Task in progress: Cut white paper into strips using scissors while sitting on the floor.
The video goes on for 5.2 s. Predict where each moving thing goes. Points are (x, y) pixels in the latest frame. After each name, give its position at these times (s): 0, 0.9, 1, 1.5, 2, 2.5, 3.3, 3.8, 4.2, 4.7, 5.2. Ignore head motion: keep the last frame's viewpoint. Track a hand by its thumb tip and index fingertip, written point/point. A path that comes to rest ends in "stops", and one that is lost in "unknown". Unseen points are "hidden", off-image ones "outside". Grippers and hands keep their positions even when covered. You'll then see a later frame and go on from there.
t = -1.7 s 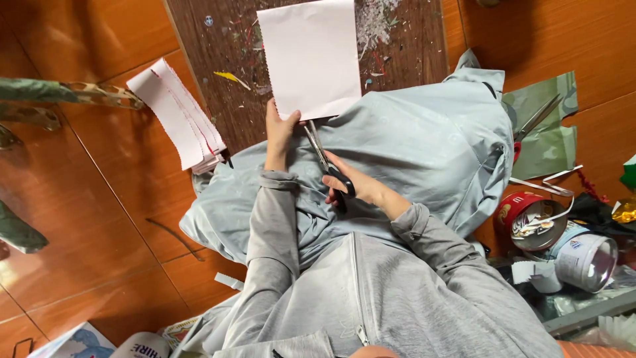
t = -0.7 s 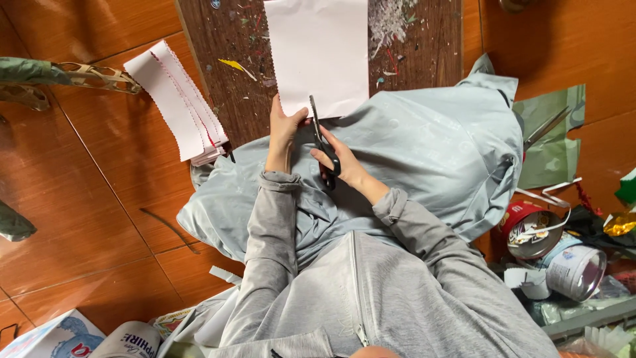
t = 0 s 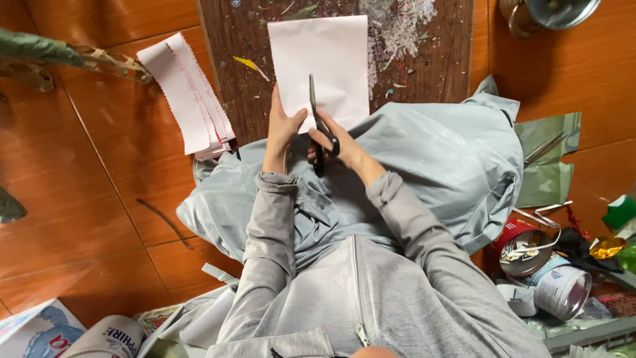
black-handled scissors: (318, 127) (296, 113) (294, 111) (290, 93) (291, 77) (290, 61) (322, 114) (343, 147) (342, 146) (315, 169) (297, 165)
white paper sheet: (320, 73) (309, 72) (311, 71) (317, 70) (323, 69) (328, 69) (333, 76) stops
white paper strip with zigzag edges: hidden hidden hidden hidden hidden (283, 74) (199, 90) (200, 109) stops
left hand: (305, 111)/(281, 79) (293, 111)/(272, 85) (291, 110)/(271, 83) (292, 114)/(273, 81) (298, 113)/(277, 81) (300, 111)/(277, 81) (221, 121)/(189, 96) (260, 113)/(246, 90) (280, 114)/(289, 97) (294, 124)/(286, 90) (295, 130)/(287, 93)
right hand: (310, 131)/(312, 111) (289, 118)/(294, 90) (291, 115)/(295, 88) (289, 107)/(300, 77) (292, 90)/(303, 59) (288, 71)/(303, 39) (314, 120)/(325, 85) (337, 142)/(346, 123) (336, 143)/(344, 126) (322, 174)/(327, 137) (311, 174)/(310, 138)

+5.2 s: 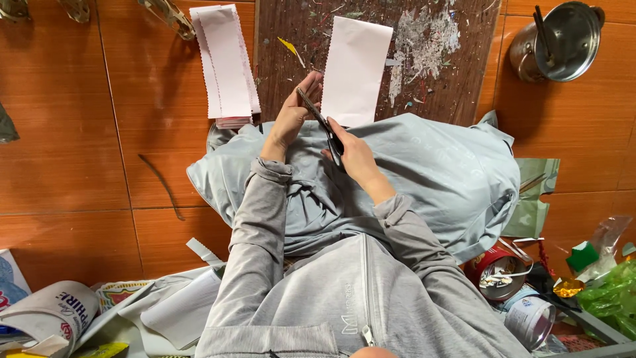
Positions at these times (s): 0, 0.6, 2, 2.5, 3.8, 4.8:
black-handled scissors: (325, 127) (402, 92) (411, 70) stops
left hand: (313, 110)/(314, 73) (313, 105)/(319, 72) (324, 114)/(329, 75) (319, 121)/(328, 83) (319, 122)/(327, 85) (333, 111)/(327, 94)
right hand: (323, 151)/(331, 116) (386, 109)/(407, 82) (329, 98)/(330, 96) (323, 99)/(326, 99) (326, 104)/(328, 102) (352, 107)/(353, 105)

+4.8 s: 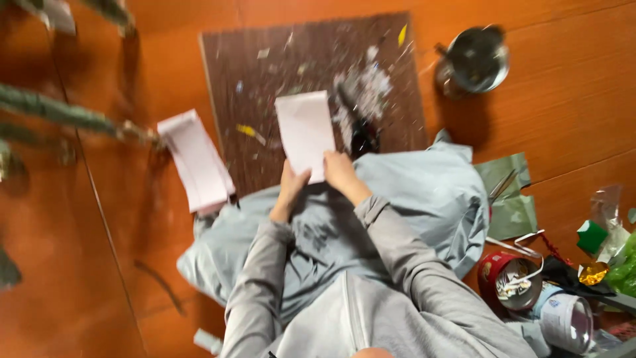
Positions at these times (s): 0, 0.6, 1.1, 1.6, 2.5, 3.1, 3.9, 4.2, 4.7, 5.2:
black-handled scissors: (359, 121) (350, 120) (332, 219) (311, 208) (307, 199) (310, 193) (308, 196) (303, 192) (298, 177) (298, 171)
white paper sheet: (306, 135) (268, 137) (270, 131) (277, 136) (282, 131) (289, 136) (291, 152) stops
left hand: (309, 170)/(300, 158) (275, 165)/(260, 153) (279, 160)/(268, 149) (289, 166)/(273, 154) (288, 162)/(273, 147) (293, 166)/(281, 153) (295, 178)/(278, 155) stops
right hand: (324, 162)/(324, 160) (358, 133)/(358, 116) (335, 218)/(327, 217) (313, 219)/(312, 211) (298, 208)/(301, 203) (297, 198)/(298, 199) (297, 202)/(299, 206) (299, 195)/(299, 199) (292, 183)/(293, 180) (289, 181)/(288, 172)

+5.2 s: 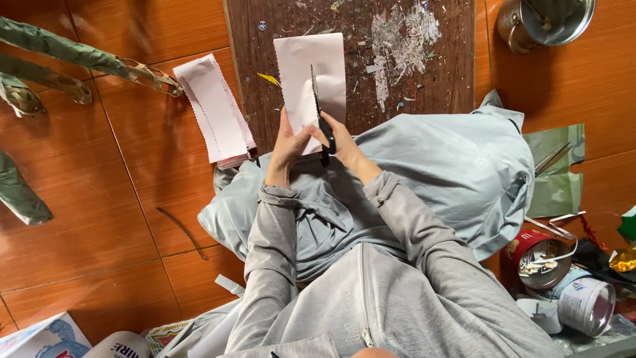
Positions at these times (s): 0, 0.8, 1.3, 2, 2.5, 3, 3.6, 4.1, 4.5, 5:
black-handled scissors: (321, 118) (323, 106) (317, 94) (316, 81) (339, 130) (335, 153) (424, 96) (409, 94) stops
white paper sheet: (312, 92) (318, 101) (317, 105) (316, 105) (323, 105) (316, 103) (188, 140) (179, 122) (185, 114) hidden
stack of white paper strips: (216, 109) (216, 109) (216, 109) (216, 109) (216, 109) (216, 109) (216, 109) (123, 179) (134, 167) (123, 278)
left hand: (312, 126)/(296, 98) (317, 132)/(304, 106) (314, 139)/(302, 110) (315, 139)/(299, 108) (311, 128)/(295, 112) (307, 122)/(296, 102) (192, 162)/(172, 160) (188, 145)/(172, 153) (192, 143)/(182, 138) (217, 158)/(221, 143)
right hand: (310, 129)/(309, 118) (308, 119)/(319, 91) (309, 110)/(318, 82) (305, 104)/(322, 72) (333, 128)/(338, 137) (339, 123)/(338, 122) (415, 86)/(424, 76) (220, 158)/(215, 138) (229, 139)/(230, 145) (238, 141)/(217, 120)

